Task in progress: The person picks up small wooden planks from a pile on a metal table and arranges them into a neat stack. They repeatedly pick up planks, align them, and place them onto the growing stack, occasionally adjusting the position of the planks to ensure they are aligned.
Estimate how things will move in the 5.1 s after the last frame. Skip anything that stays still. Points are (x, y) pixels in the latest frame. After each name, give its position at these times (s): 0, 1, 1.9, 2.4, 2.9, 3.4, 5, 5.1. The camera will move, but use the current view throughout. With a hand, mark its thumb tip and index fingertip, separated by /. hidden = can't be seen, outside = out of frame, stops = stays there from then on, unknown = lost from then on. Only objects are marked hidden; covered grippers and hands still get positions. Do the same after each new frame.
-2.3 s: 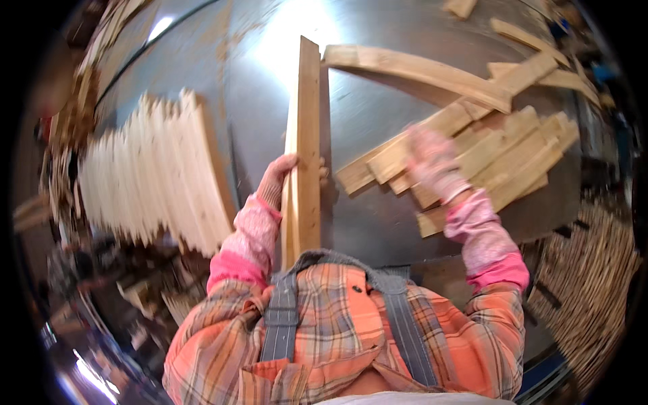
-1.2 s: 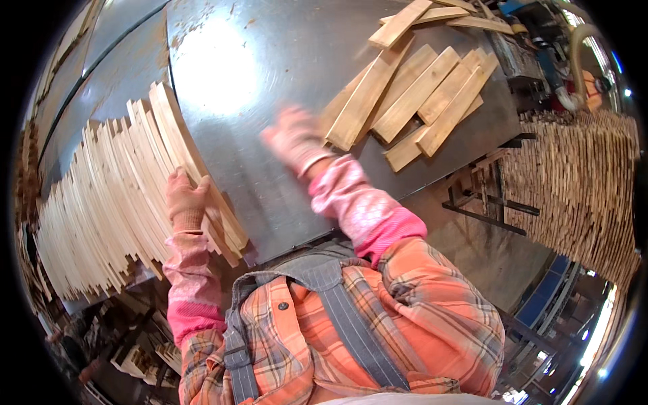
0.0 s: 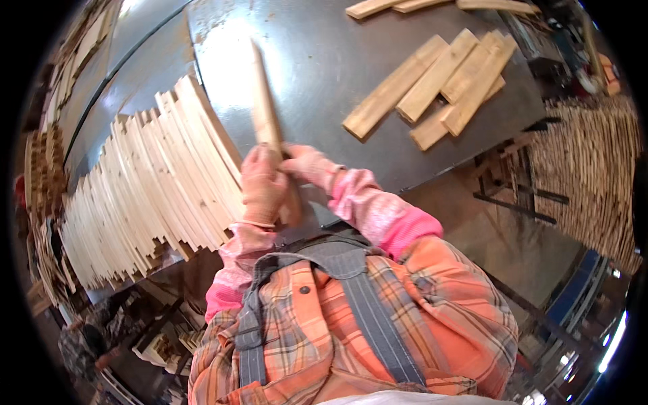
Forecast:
curved wooden plank: (268, 127) (239, 141) (237, 155) hidden hidden hidden hidden hidden
curved wooden plank: (395, 86) (395, 86) (324, 149) (278, 148) (310, 88) (310, 88) hidden hidden
curved wooden plank: (437, 74) (407, 68) (319, 136) (251, 146) (262, 109) hidden hidden hidden
curved wooden plank: (480, 84) (480, 84) (480, 84) (480, 84) (484, 116) (489, 108) (317, 119) (312, 112)
curved wooden plank: (437, 126) (437, 126) (437, 126) (442, 123) (499, 109) (499, 104) (319, 98) (314, 97)
curved wooden plank: (468, 69) (468, 69) (468, 69) (468, 69) (483, 62) (463, 42) (255, 118) (252, 114)
left hand: (281, 166)/(272, 146) (277, 191)/(260, 165) (272, 194)/(255, 170) (274, 156)/(254, 131) (457, 99)/(446, 74) (441, 96)/(435, 78) (297, 143)/(286, 123) (290, 146)/(279, 126)
right hand: (285, 166)/(278, 155) (367, 116)/(401, 113) (321, 197)/(341, 163) (428, 110)/(461, 111) (484, 132)/(473, 122) (478, 148)/(463, 141) (339, 147)/(336, 143) (332, 155)/(331, 152)

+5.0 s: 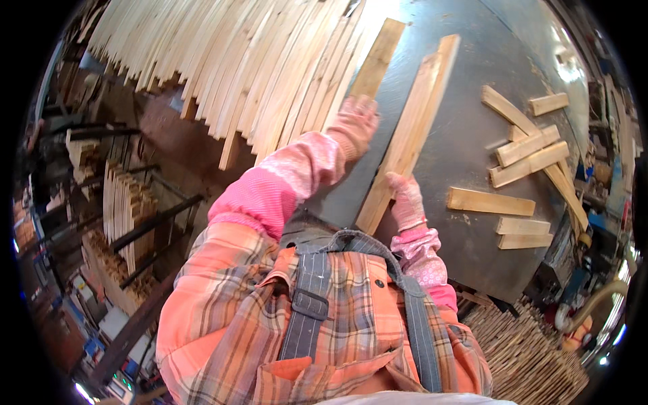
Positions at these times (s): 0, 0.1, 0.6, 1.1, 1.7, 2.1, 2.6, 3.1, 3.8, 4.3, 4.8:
curved wooden plank: (401, 142) (405, 134) (399, 92) hidden hidden hidden hidden hidden hidden hidden hidden
curved wooden plank: (419, 132) (417, 127) (385, 99) (398, 64) hidden hidden hidden hidden hidden hidden hidden
curved wooden plank: (529, 164) (529, 164) (529, 164) (513, 165) (496, 179) (483, 195) (478, 206) (529, 163) (517, 126) (510, 160) (493, 191)
curved wooden plank: (526, 146) (526, 146) (526, 146) (528, 134) (492, 132) (431, 161) (414, 142) (384, 110) hidden hidden (379, 103)
curved wooden plank: hidden hidden (525, 119) (520, 117) (486, 133) (430, 150) (416, 130) (386, 102) hidden hidden hidden
curved wooden plank: (548, 103) (548, 103) (548, 103) (548, 103) (548, 103) (548, 103) (548, 103) (548, 103) (548, 103) (549, 107) (466, 75)
left hand: (366, 136)/(376, 115) (359, 131)/(369, 111) (417, 97)/(426, 75) (505, 127)/(503, 95) (446, 147)/(447, 107) (407, 176)/(410, 181) (399, 166)/(393, 156) (351, 155)/(349, 119) (500, 74)/(499, 56) (519, 111)/(519, 95) (433, 96)/(429, 98)
right hand: (389, 175)/(388, 169) (378, 174)/(379, 170) (405, 148)/(418, 140) (501, 165)/(495, 164) (496, 177)/(488, 175) (485, 196)/(478, 189) (445, 228)/(439, 216) (490, 199)/(490, 183) (518, 136)/(522, 128) (496, 171)/(503, 157) (489, 250)/(490, 224)

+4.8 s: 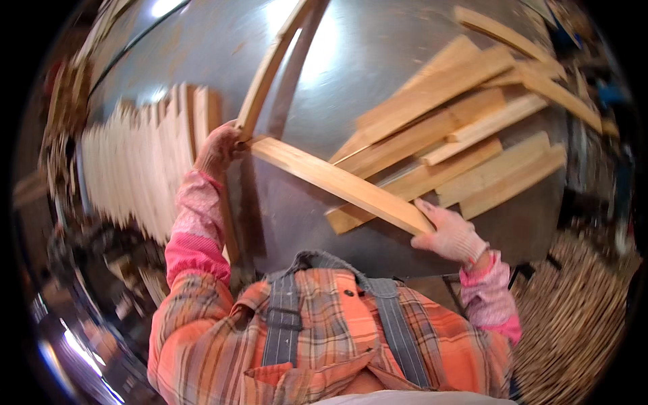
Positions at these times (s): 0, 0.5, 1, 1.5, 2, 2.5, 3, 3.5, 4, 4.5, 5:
curved wooden plank: (339, 184) (265, 185) (219, 154) (219, 154) (219, 154) hidden hidden hidden hidden hidden hidden
curved wooden plank: (268, 66) (253, 155) (229, 183) (209, 153) hidden hidden hidden hidden hidden hidden hidden
curved wooden plank: (435, 93) (435, 93) (435, 93) (435, 93) (372, 83) (241, 165) (225, 187) hidden hidden hidden hidden
curved wooden plank: (486, 129) (486, 129) (486, 129) (486, 129) (485, 137) (333, 163) (229, 192) hidden hidden hidden hidden
curved wooden plank: (420, 137) (420, 137) (420, 137) (420, 137) (420, 137) (420, 137) (412, 145) (430, 180) (248, 177) (224, 143) hidden
row of stacked wooden planks: (142, 162) (142, 162) (142, 162) (142, 162) (142, 162) (142, 162) (142, 162) (157, 198) (164, 195) (151, 193) (185, 211)
left hand: (240, 126)/(250, 123) (255, 245)/(258, 229) (221, 258)/(219, 246) (350, 115)/(323, 82) (349, 131)/(342, 122) (252, 222)/(240, 202) (244, 212)/(227, 187) (256, 219)/(243, 191) (258, 215)/(236, 188) (242, 207)/(223, 181) (260, 217)/(245, 204)
right hand: (420, 242)/(423, 200) (296, 222)/(304, 218) (266, 204)/(280, 180) (417, 177)/(448, 169) (450, 147)/(461, 147) (319, 225)/(326, 207) (366, 151)/(402, 159) (390, 186)/(386, 177) (264, 203)/(273, 185) (234, 169)/(246, 164) (249, 195)/(255, 195)

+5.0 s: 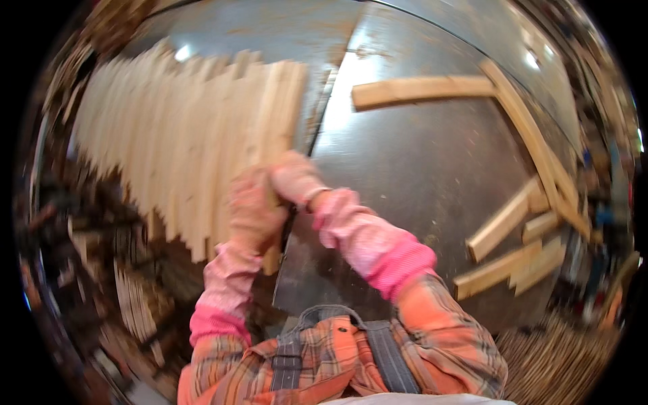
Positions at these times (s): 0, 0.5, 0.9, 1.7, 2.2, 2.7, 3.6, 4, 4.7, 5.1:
row of stacked wooden planks: (187, 147) (211, 129) stops
curved wooden plank: (425, 90) (421, 89) (439, 140) (356, 165) (359, 160) (360, 160) (269, 129) hidden hidden hidden
curved wooden plank: hidden (559, 139) (559, 139) (559, 139) (510, 154) (510, 190) (279, 137) (277, 167) hidden hidden
curved wooden plank: hidden hidden hidden (578, 213) (578, 213) (578, 213) (496, 239) (473, 262) (469, 252) (469, 239)
left hand: (279, 192)/(268, 167) (237, 195)/(226, 165) (413, 164)/(397, 143) (459, 178)/(448, 161) (468, 181)/(461, 167) (432, 180)/(413, 164) (272, 176)/(254, 148) (270, 180)/(254, 153) (434, 240)/(429, 213) (446, 244)/(443, 207)
right hand: (273, 165)/(278, 171) (400, 103)/(410, 97) (453, 207)/(472, 190) (524, 169)/(525, 161) (527, 203)/(531, 187) (506, 209)/(503, 196) (498, 275)/(510, 252) (473, 250)/(473, 242) (534, 256)/(544, 278) (484, 313)/(492, 308)

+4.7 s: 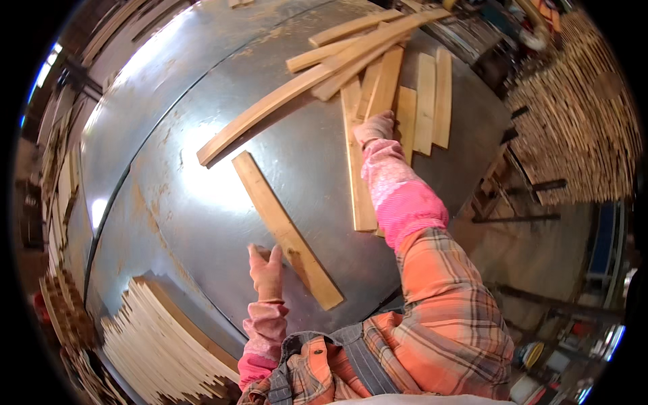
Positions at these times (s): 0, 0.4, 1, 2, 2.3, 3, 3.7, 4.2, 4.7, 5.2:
yellowish wooden plank: (405, 127) (405, 127) (405, 127) (405, 127) (405, 127) (405, 127) (405, 127) (405, 127) (405, 127) (385, 167)
pale wooden plank: (425, 103) (425, 103) (425, 103) (425, 103) (425, 103) (425, 103) (425, 103) (425, 103) (425, 103) (380, 104)
pale wooden plank: (442, 98) (442, 98) (442, 98) (442, 98) (442, 98) (442, 98) (442, 98) (444, 93) (431, 81) (382, 85)
curved wooden plank: (287, 231) (264, 237) (227, 262) (219, 253) (220, 261) (193, 276) (192, 307) (175, 287) hidden hidden
curved wooden plank: (268, 106) (268, 106) (268, 106) (268, 106) (268, 106) (159, 197) (202, 300) hidden hidden hidden
curved wooden plank: hidden (326, 69) (298, 81) (317, 84) (330, 82) (151, 189) (202, 302) hidden hidden hidden
curved wooden plank: (357, 162) (357, 162) (357, 162) (357, 162) (357, 162) (357, 162) (357, 162) (357, 162) (357, 162) (320, 163)
curved wooden plank: hidden hidden hidden hidden hidden hidden (356, 123) (356, 123) (356, 123) (321, 156)
curved wooden plank: hidden hidden hidden hidden hidden hidden (378, 195) (378, 195) (378, 195) (363, 168)
curved wooden plank: hidden hidden hidden hidden hidden hidden hidden (375, 92) (375, 92) (326, 112)
curved wooden plank: hidden hidden hidden hidden hidden hidden hidden (393, 96) (393, 96) (346, 116)
curved wooden plank: hidden hidden hidden hidden hidden hidden (338, 50) (338, 50) (338, 50) (296, 63)
curved wooden plank: hidden hidden hidden hidden hidden hidden (409, 21) (409, 21) (409, 21) (324, 54)
left hand: (276, 249)/(256, 243) (277, 245)/(253, 231) (249, 281)/(225, 279) (237, 257)/(218, 250) (244, 262)/(224, 257) (223, 272)/(205, 276) (208, 310)/(182, 310) (228, 179)/(209, 169) (310, 34)/(295, 25) (267, 100)/(267, 92)
right hand: (356, 126)/(392, 115) (366, 225)/(370, 210) (284, 110)/(288, 91) (314, 117)/(330, 98) (320, 95)/(334, 98) (206, 187)/(189, 157) (287, 221)/(294, 192) (439, 108)/(460, 109) (421, 96)/(438, 80) (370, 102)/(384, 76)

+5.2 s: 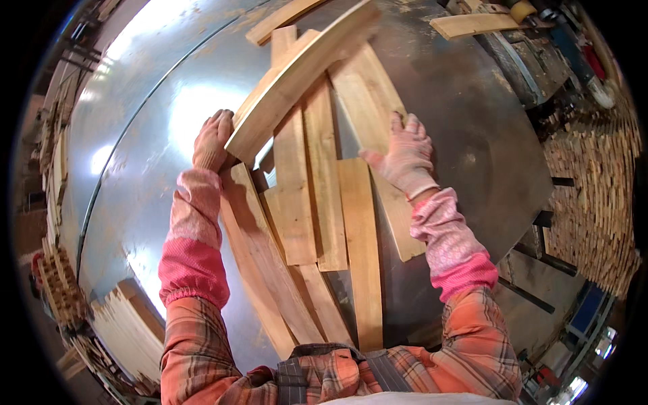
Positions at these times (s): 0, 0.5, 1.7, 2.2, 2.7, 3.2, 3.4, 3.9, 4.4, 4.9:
yellowish wooden plank: (361, 253) (304, 294) (303, 285) (303, 285) (303, 285) (303, 285) (303, 285) (303, 285) (303, 285) hidden
pale wooden plank: (380, 162) (267, 224) (261, 221) (261, 221) (261, 221) (261, 221) (261, 221) (261, 221) (261, 221) hidden
pale wooden plank: (393, 127) (254, 188) (260, 189) (260, 189) (260, 189) (260, 189) (260, 189) (260, 189) (260, 189) hidden
curved wooden plank: (253, 289) (242, 332) (250, 343) (250, 343) (250, 343) (250, 343) (250, 343) (250, 343) (180, 340) (176, 341)
curved wooden plank: (268, 253) (232, 312) (244, 308) (244, 308) (244, 308) (249, 319) (243, 325) (206, 332) (180, 342) (172, 339)
curved wooden plank: (314, 289) (279, 327) stops
curved wooden plank: (293, 172) (202, 250) (207, 260) stops
curved wooden plank: (324, 177) (222, 239) (229, 241) (229, 241) (229, 241) (229, 241) (229, 241) (229, 241) (229, 241) hidden
curved wooden plank: (261, 86) (151, 189) (143, 209) (151, 232) (195, 336) (215, 351) (207, 355) (180, 343) (157, 348) hidden
curved wooden plank: (299, 79) (173, 167) (181, 176) (181, 176) (181, 176) (181, 176) (181, 176) (181, 176) (181, 176) (161, 157)
curved wooden plank: (283, 17) (283, 17) (271, 21) (259, 232) (244, 326) (229, 322) (232, 338) (197, 340) (175, 342) (173, 334)
left hand: (230, 130)/(231, 116) (158, 236)/(167, 230) (161, 256)/(165, 255) (165, 239)/(165, 241) (189, 317)/(194, 310) (218, 341)/(227, 329) (213, 345)/(217, 337) (206, 337)/(190, 329) (181, 340)/(164, 333) (189, 341)/(169, 333)
right hand: (367, 152)/(399, 112) (274, 230)/(278, 184) (283, 56)/(306, 35) (321, 270)/(307, 221) (311, 372)/(305, 337) (274, 356)/(278, 323) (272, 366)/(266, 331) (234, 366)/(227, 334) (202, 352)/(195, 331) (164, 227)/(172, 196)

